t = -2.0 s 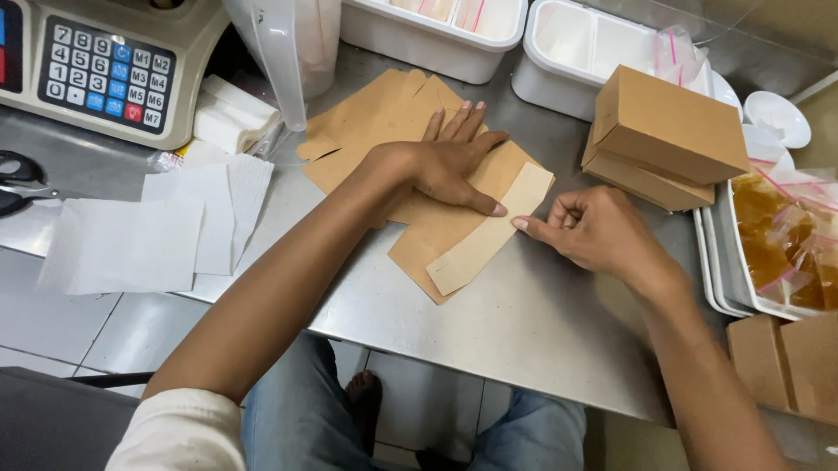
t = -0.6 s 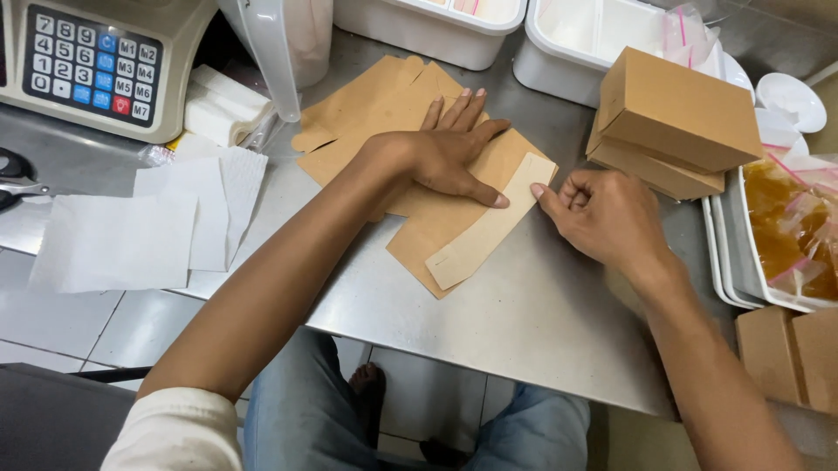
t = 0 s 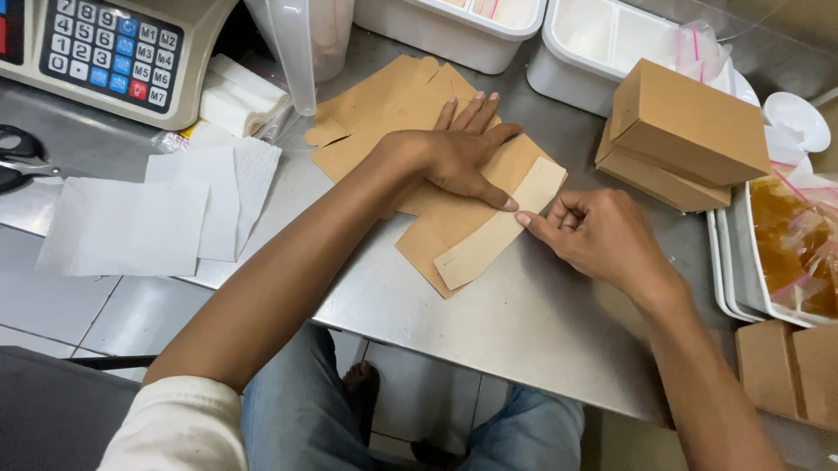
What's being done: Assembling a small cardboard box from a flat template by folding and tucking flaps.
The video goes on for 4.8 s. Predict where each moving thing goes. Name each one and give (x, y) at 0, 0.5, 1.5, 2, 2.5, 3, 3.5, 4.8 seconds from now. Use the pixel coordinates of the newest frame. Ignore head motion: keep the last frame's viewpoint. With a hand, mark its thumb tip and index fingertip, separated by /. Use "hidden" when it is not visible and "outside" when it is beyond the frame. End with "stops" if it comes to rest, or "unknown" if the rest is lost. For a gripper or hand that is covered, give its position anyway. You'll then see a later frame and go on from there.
left hand: (519, 217)/(518, 127) (520, 216)/(519, 130) (519, 217)/(518, 128) (515, 214)/(520, 127) (520, 215)/(519, 128) (523, 218)/(520, 130) (512, 245)/(522, 130) (508, 247)/(523, 127)
right hand: (529, 218)/(556, 242) (500, 262)/(528, 269) (542, 204)/(569, 228) (515, 232)/(562, 249) (498, 266)/(529, 267) (482, 278)/(519, 272) (499, 254)/(526, 262) (538, 205)/(562, 228)

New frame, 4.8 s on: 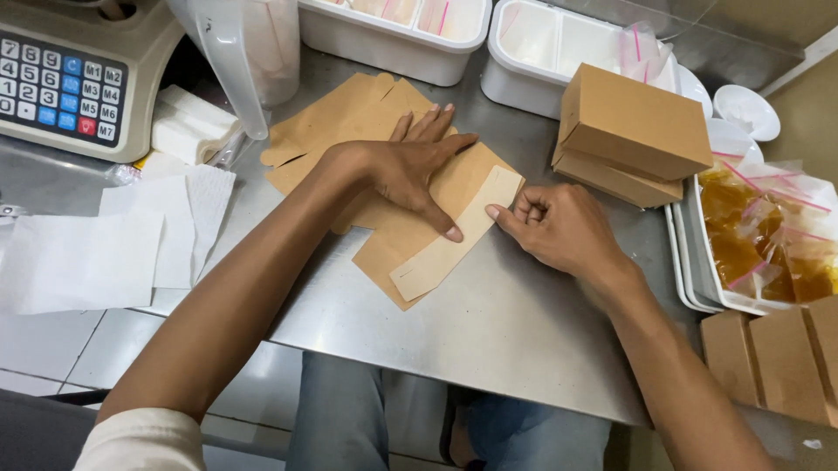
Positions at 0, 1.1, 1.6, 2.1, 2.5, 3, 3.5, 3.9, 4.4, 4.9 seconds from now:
left hand: (463, 255)/(476, 136) (465, 236)/(476, 137) (466, 237)/(476, 140) (464, 238)/(473, 139) (465, 238)/(474, 138) (471, 233)/(479, 137) (470, 233)/(479, 136) (467, 236)/(477, 138) (458, 232)/(478, 135) (470, 236)/(476, 136)
right hand: (496, 211)/(522, 232) (454, 268)/(483, 275) (442, 293)/(475, 290) (500, 211)/(526, 236) (495, 221)/(520, 239) (471, 249)/(499, 259) (453, 276)/(479, 282) (441, 292)/(469, 292) (463, 244)/(504, 263) (505, 206)/(532, 229)

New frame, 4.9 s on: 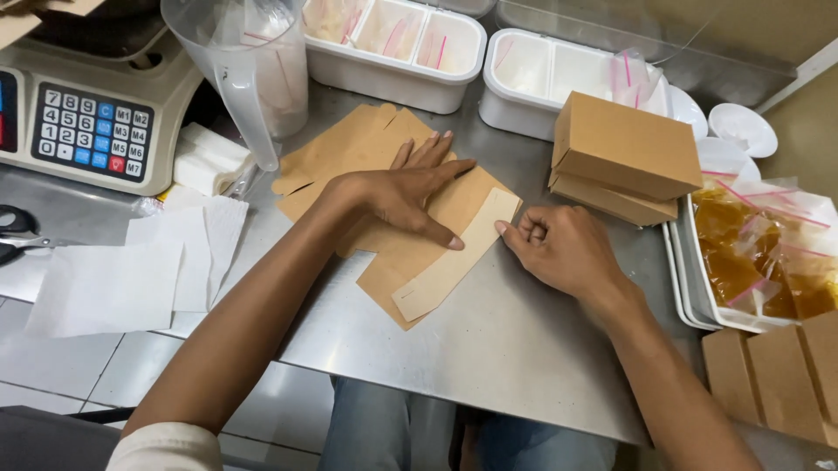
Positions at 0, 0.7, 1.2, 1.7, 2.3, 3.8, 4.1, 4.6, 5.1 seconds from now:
flat brown cardboard box template: (397, 212) (396, 211) (396, 210) (397, 211) (396, 212) (478, 161) (451, 171) (417, 225) (418, 213)
left hand: (468, 258)/(474, 161) (468, 257)/(474, 162) (467, 257)/(474, 162) (468, 256)/(475, 162) (468, 257)/(474, 163) (418, 35)/(419, 14) (506, 126)/(500, 128) (492, 224)/(497, 191) (498, 241)/(501, 199)
right hand: (503, 227)/(529, 249) (481, 252)/(507, 267) (470, 271)/(491, 275) (458, 291)/(479, 292) (458, 285)/(474, 275) (550, 197)/(572, 177) (532, 201)/(534, 169) (525, 239)/(545, 252) (501, 236)/(512, 266)

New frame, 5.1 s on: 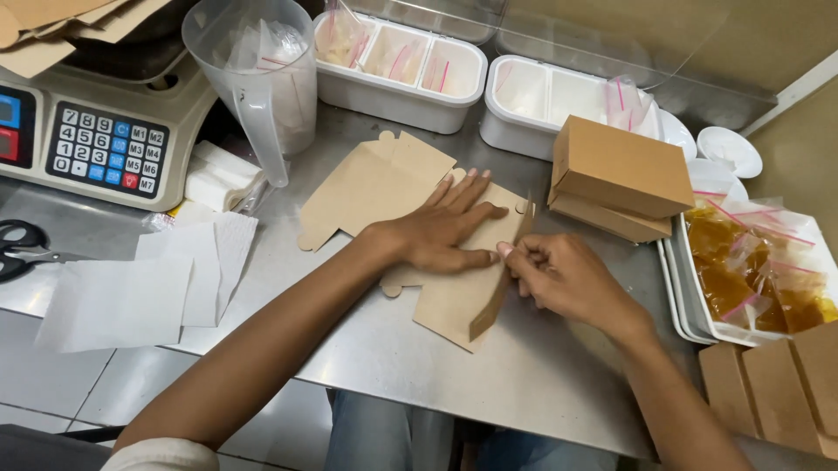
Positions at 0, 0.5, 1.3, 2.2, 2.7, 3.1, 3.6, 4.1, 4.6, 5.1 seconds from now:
flat brown cardboard box template: (423, 230) (414, 224) (401, 222) (405, 220) (424, 239) (398, 246) (395, 251) stops
left hand: (501, 258)/(502, 216) (488, 262)/(498, 198) (471, 271)/(454, 155) (484, 250)/(465, 171) (501, 288)/(480, 181) (467, 308)/(451, 167) (475, 319)/(464, 182) stops
right hand: (504, 252)/(515, 282) (517, 257)/(520, 257) (480, 282)/(507, 281) (456, 301)/(484, 296) (548, 228)/(542, 235) (506, 281)/(496, 268) (491, 283)/(481, 271) (492, 289)/(493, 214) (493, 303)/(499, 211) (497, 327)/(504, 213)

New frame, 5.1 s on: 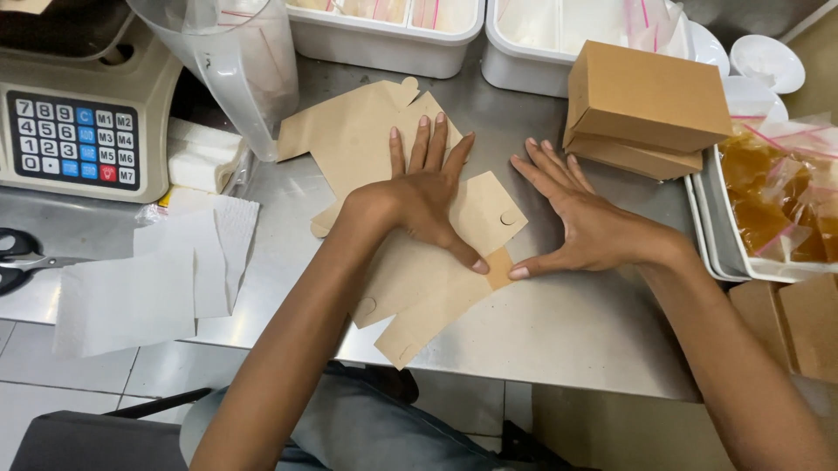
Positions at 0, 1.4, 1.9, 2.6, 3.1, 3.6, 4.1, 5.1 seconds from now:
right hand: (514, 286)/(514, 164) (511, 288)/(511, 166) (501, 261)/(504, 166) (510, 286)/(507, 168) (511, 289)/(508, 168) (498, 268)/(501, 168) (509, 274)/(504, 170) (474, 289)/(478, 171)

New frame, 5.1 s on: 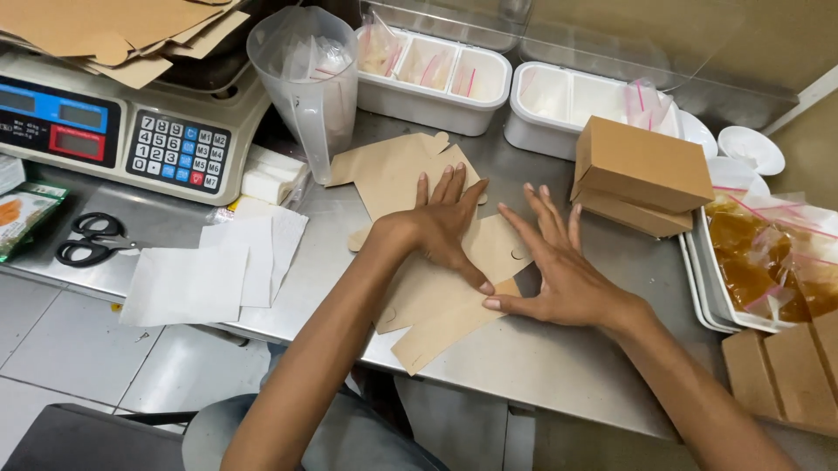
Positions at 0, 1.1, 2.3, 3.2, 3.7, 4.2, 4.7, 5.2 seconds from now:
flat brown cardboard box template: (432, 249) (445, 236) stops
left hand: (496, 304)/(484, 181) (457, 356)/(512, 218) (472, 332)/(493, 211) (472, 350)/(488, 213) (476, 347)/(488, 213) (463, 323)/(482, 208) (472, 335)/(486, 212) (479, 351)/(485, 212)
right hand: (485, 312)/(496, 209) (515, 269)/(500, 224) (487, 323)/(491, 227) stops

